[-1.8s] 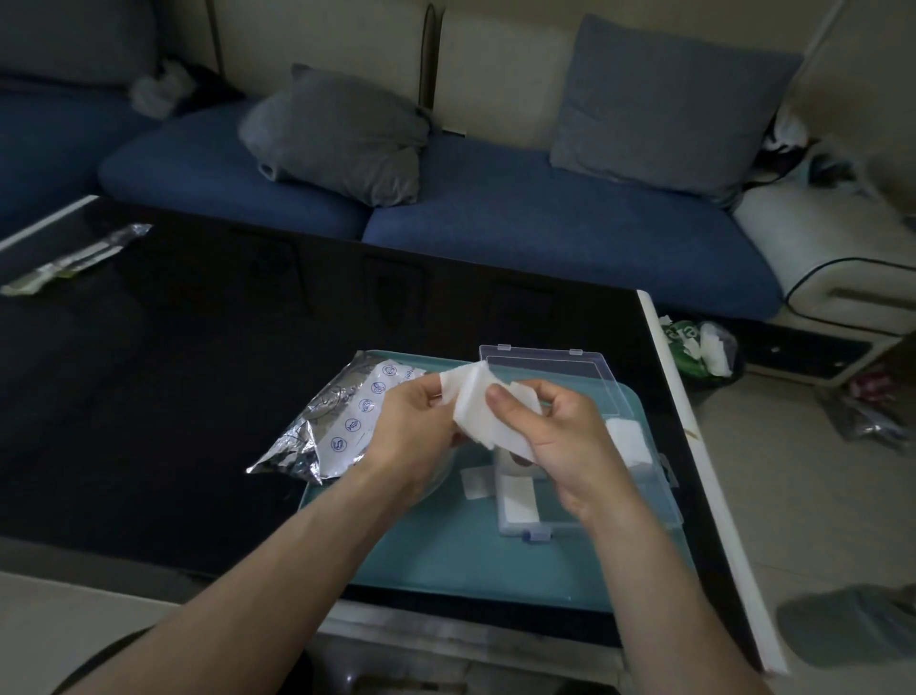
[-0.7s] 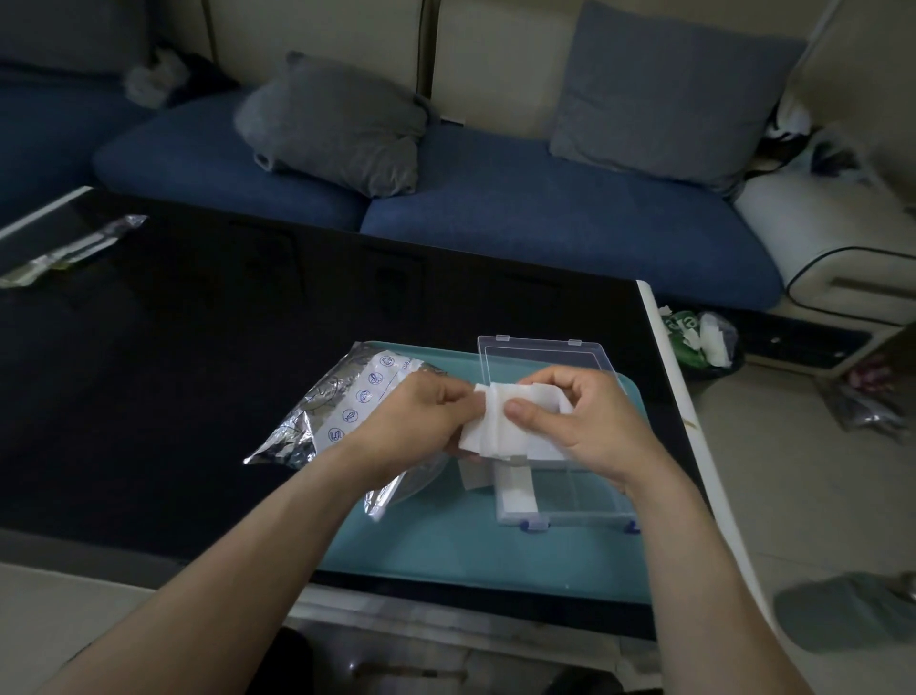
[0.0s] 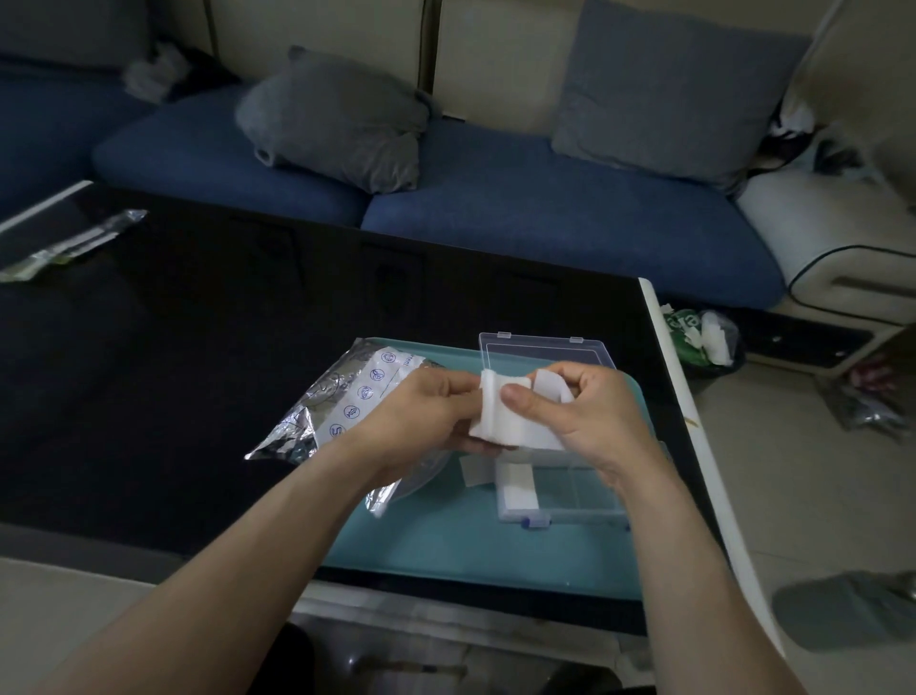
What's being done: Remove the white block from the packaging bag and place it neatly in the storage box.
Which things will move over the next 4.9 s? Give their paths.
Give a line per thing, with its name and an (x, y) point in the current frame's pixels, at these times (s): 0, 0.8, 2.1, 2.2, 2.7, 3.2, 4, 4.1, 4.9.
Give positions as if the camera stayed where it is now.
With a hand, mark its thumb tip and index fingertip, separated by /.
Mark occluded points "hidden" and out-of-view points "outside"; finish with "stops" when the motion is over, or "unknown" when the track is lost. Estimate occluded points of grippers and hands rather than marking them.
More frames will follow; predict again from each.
stack of white square pads: (512, 411) (507, 437) (479, 389) (476, 384) (491, 380) (491, 383) (501, 390) (500, 390) (495, 383)
left hand: (490, 401)/(511, 404) (509, 425)/(521, 439) (471, 384)/(476, 388) (466, 379)/(474, 383) (482, 387)/(487, 372) (476, 374)/(483, 377) (485, 393)/(503, 382) (480, 394)/(499, 381) (467, 384)/(488, 379)
right hand: (501, 393)/(520, 391) (485, 366)/(524, 371) (552, 337)/(535, 356) (546, 337)/(531, 358) (524, 339)/(531, 368) (525, 338)/(525, 367) (548, 345)/(532, 379) (550, 347)/(534, 379) (518, 354)/(518, 354)

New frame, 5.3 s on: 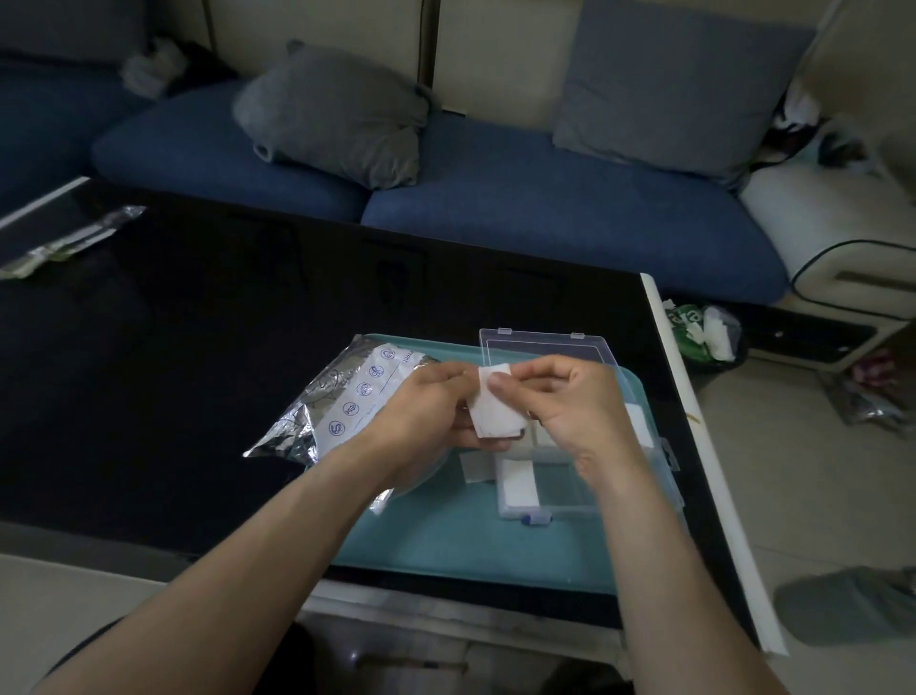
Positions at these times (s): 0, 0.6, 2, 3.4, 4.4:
stack of white square pads: (495, 403) (435, 400) (445, 414) (517, 532) (532, 476)
left hand: (477, 376)/(499, 385) (425, 385)/(427, 387) (435, 404)/(424, 403) (494, 507)/(502, 503) (505, 455)/(495, 479)
right hand: (487, 381)/(505, 375) (481, 462)/(457, 430) (459, 499)/(457, 467) (509, 522)/(536, 477) (533, 460)/(553, 450)

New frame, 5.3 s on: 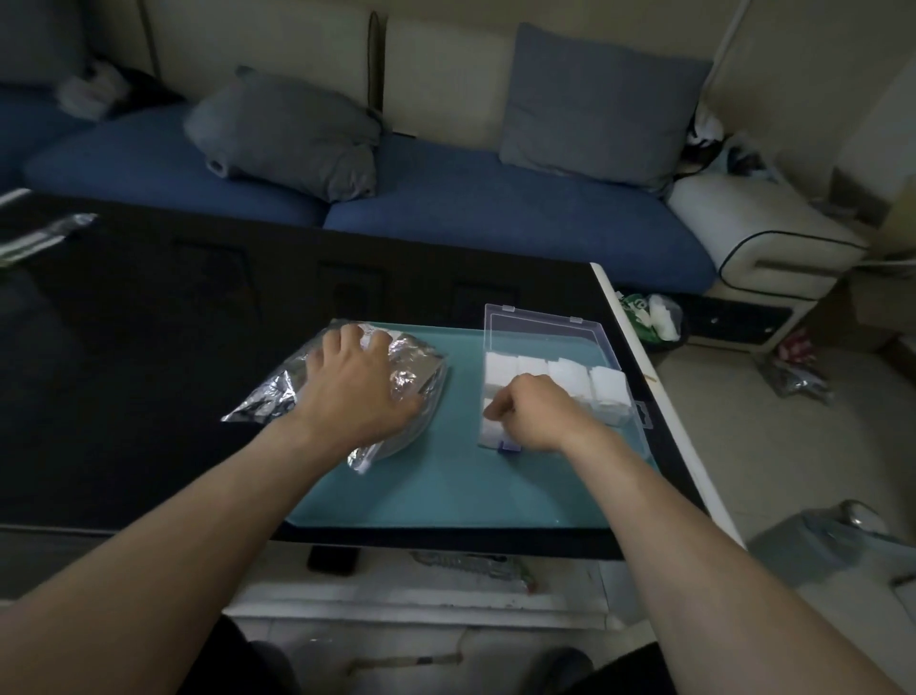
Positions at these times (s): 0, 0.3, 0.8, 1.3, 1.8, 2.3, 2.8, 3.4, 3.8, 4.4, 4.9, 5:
silver foil packaging bag: (351, 390) (370, 384) (351, 390) (374, 401) (386, 366) (361, 363) stops
bunch of white square pads: hidden hidden hidden (402, 381) (442, 343) (466, 326) (461, 341) (454, 325) (452, 339) (457, 351) (466, 357) (463, 361)
left hand: (420, 388)/(383, 343) (349, 355)/(340, 359) (338, 335)/(334, 350) (366, 341)/(369, 359) (352, 325)/(351, 338) (439, 294)/(440, 299) (437, 348)/(440, 353) (439, 322)/(447, 339) (442, 340)/(447, 343) (430, 354)/(439, 370) (439, 350)/(459, 367) (438, 337)/(464, 362)
right hand: (516, 418)/(490, 415) (461, 366)/(442, 362) (364, 409)/(382, 368) (381, 386)/(394, 366) (415, 354)/(422, 353) (487, 319)/(482, 327) (486, 341)/(496, 311) (457, 319)/(461, 339) (475, 318)/(468, 326) (498, 341)/(495, 331) (491, 341)/(496, 329) (488, 345)/(492, 333)

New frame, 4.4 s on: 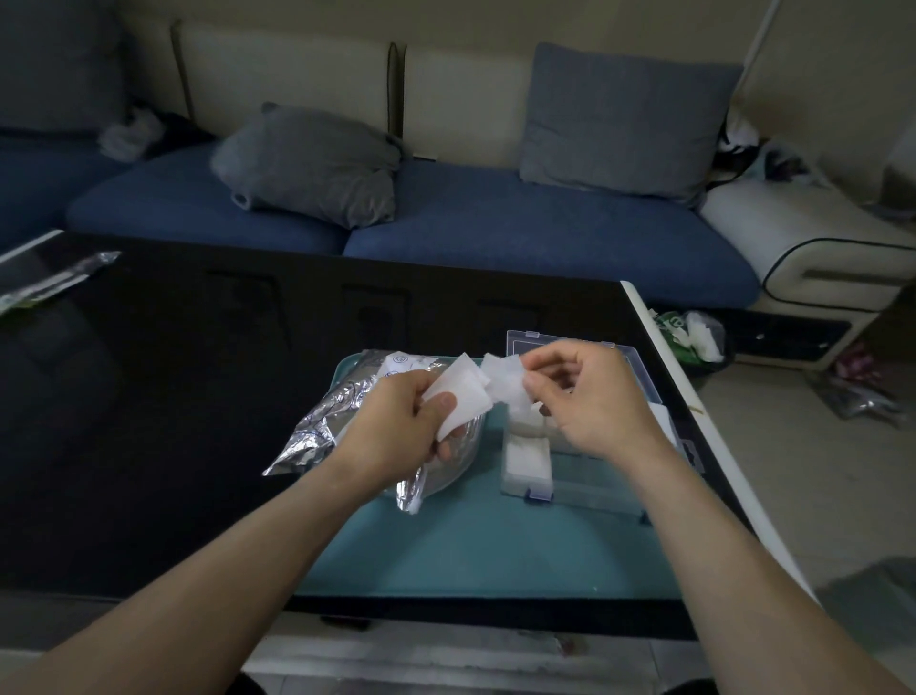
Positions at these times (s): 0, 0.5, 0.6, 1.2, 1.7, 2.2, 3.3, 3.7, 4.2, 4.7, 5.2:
silver foil packaging bag: (355, 416) (355, 416) (355, 416) (355, 416) (355, 416) (355, 416) (355, 416) (355, 416) (355, 416) (400, 422) (388, 429)
bunch of white square pads: (474, 391) (486, 399) (483, 403) (487, 416) (472, 436) (465, 438) (546, 377) (533, 461) stops
left hand: (444, 395)/(454, 413) (454, 390)/(477, 408) (452, 376)/(482, 402) (475, 397)/(490, 419) (502, 414)/(514, 410) (501, 410)/(510, 399) (538, 419)/(520, 425) (523, 461)/(510, 438) (515, 439)/(521, 437) (389, 396)/(384, 410) (370, 391)/(371, 412)
right hand: (520, 378)/(516, 368) (512, 379)/(517, 366) (509, 384)/(512, 371) (483, 401)/(500, 353) (447, 472)/(435, 398) (432, 490)/(430, 384) (556, 381)/(557, 363) (544, 445)/(550, 436) (530, 463)/(532, 460) (436, 441)/(439, 410) (397, 427)/(419, 399)

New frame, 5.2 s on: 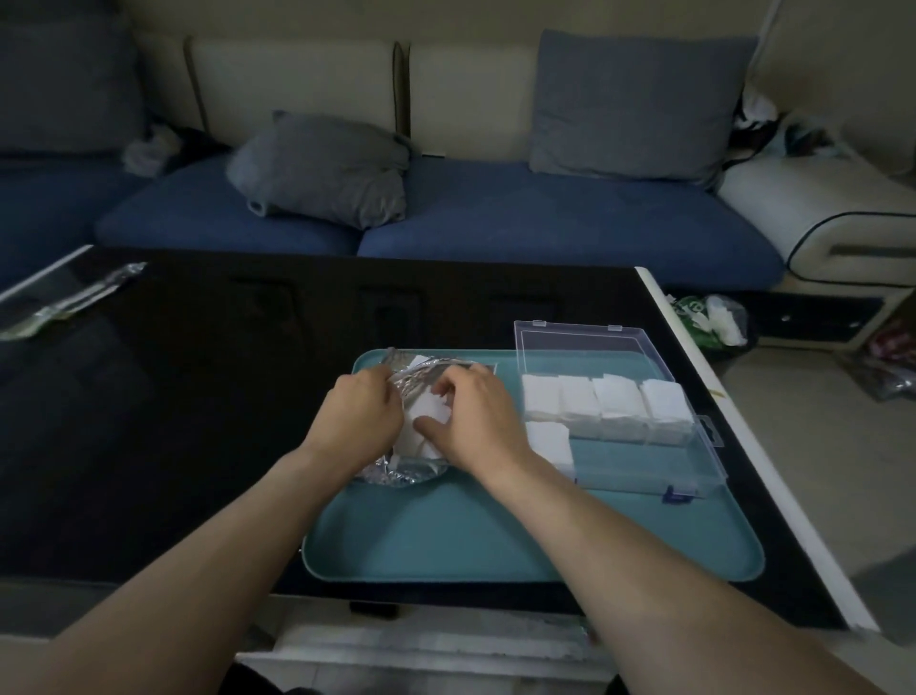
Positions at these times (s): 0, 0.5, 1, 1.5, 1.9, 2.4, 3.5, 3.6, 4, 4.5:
silver foil packaging bag: (405, 420) (404, 424) (406, 429) (408, 432) (418, 427) (369, 414) stops
bunch of white square pads: hidden hidden (450, 406) (458, 424) (478, 408) (533, 384) (481, 402) (486, 410) (483, 402) (490, 417)
left hand: (387, 385)/(388, 405) (385, 387)/(389, 406) (386, 384)/(391, 396) (399, 386)/(400, 401) (408, 389)/(407, 386) (469, 341)/(455, 337) (469, 371)/(482, 386) (475, 363)/(496, 391) (484, 391)/(478, 391) (485, 393)/(493, 399)
right hand: (415, 419)/(435, 391) (405, 436)/(404, 426) (438, 419)/(455, 395) (430, 438)/(442, 415) (489, 410)/(503, 396) (550, 382)/(556, 364) (515, 379)/(523, 365) (511, 380)/(518, 369) (561, 319)/(558, 321) (506, 401)/(531, 377)

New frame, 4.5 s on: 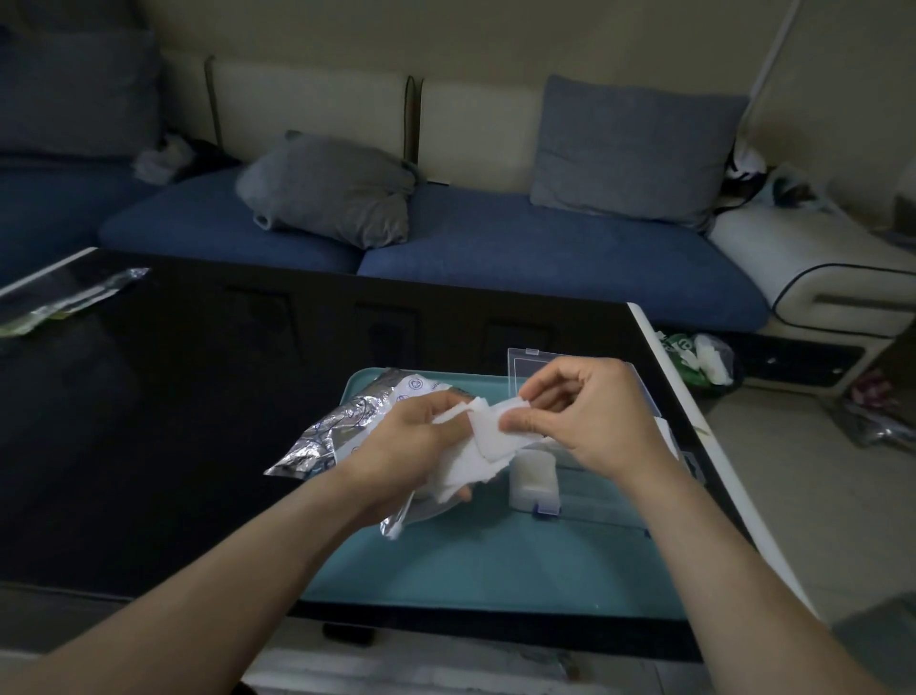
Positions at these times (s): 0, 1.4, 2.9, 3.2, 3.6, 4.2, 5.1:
bunch of white square pads: (479, 441) (470, 452) (487, 466) (483, 448) (493, 446) (503, 480) (497, 444)
left hand: (476, 417)/(483, 424) (450, 381)/(490, 420) (469, 478)/(512, 447) (472, 432)/(495, 435) (477, 443)/(496, 447) (487, 522)/(516, 500) (462, 414)/(479, 432)
right hand: (496, 426)/(521, 405) (470, 422)/(490, 416) (486, 470)/(494, 430) (491, 452)/(501, 426) (554, 428)/(562, 404) (493, 482)/(510, 443) (529, 462)/(522, 438)

